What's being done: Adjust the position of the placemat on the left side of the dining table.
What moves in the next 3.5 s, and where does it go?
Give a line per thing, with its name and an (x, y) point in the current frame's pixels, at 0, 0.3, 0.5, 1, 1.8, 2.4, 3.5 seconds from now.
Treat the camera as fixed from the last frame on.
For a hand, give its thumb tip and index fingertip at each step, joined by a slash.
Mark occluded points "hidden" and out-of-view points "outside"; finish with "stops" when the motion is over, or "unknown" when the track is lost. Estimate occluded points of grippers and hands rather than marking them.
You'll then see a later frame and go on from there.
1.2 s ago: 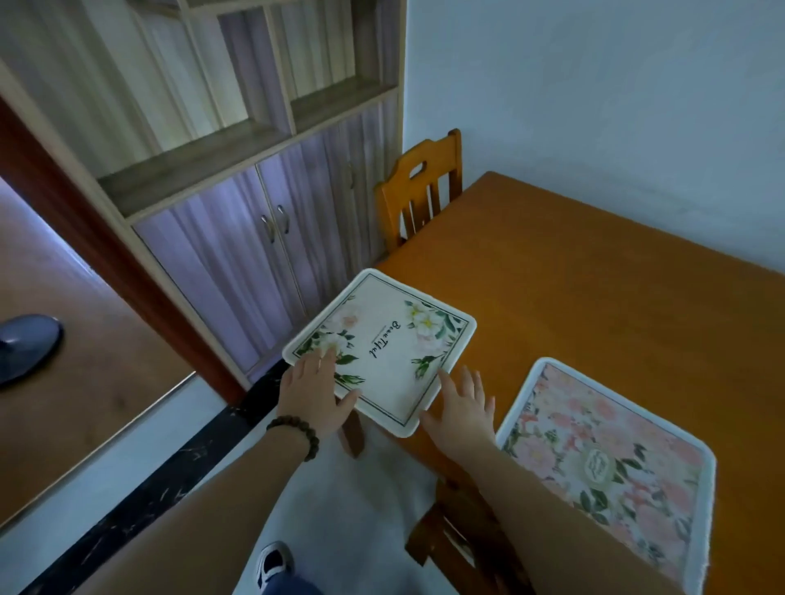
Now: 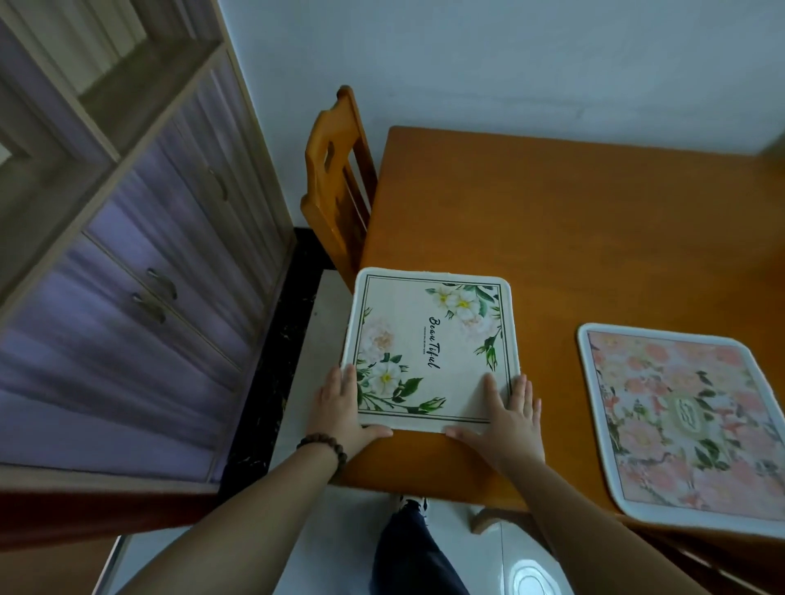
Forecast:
white floral placemat with "Beautiful" lettering: (430, 348) (446, 282) (450, 250) (451, 197) (444, 181) (437, 195) (442, 196)
left hand: (394, 425)/(349, 358) (413, 346)/(372, 293) (420, 311)/(381, 266) (418, 250)/(389, 213) (414, 234)/(381, 206) (404, 252)/(372, 221) (397, 246)/(374, 219)
right hand: (443, 423)/(494, 368) (458, 341)/(503, 301) (461, 305)/(502, 270) (459, 244)/(495, 218) (456, 229)/(493, 210) (454, 248)/(487, 221) (466, 251)/(498, 232)

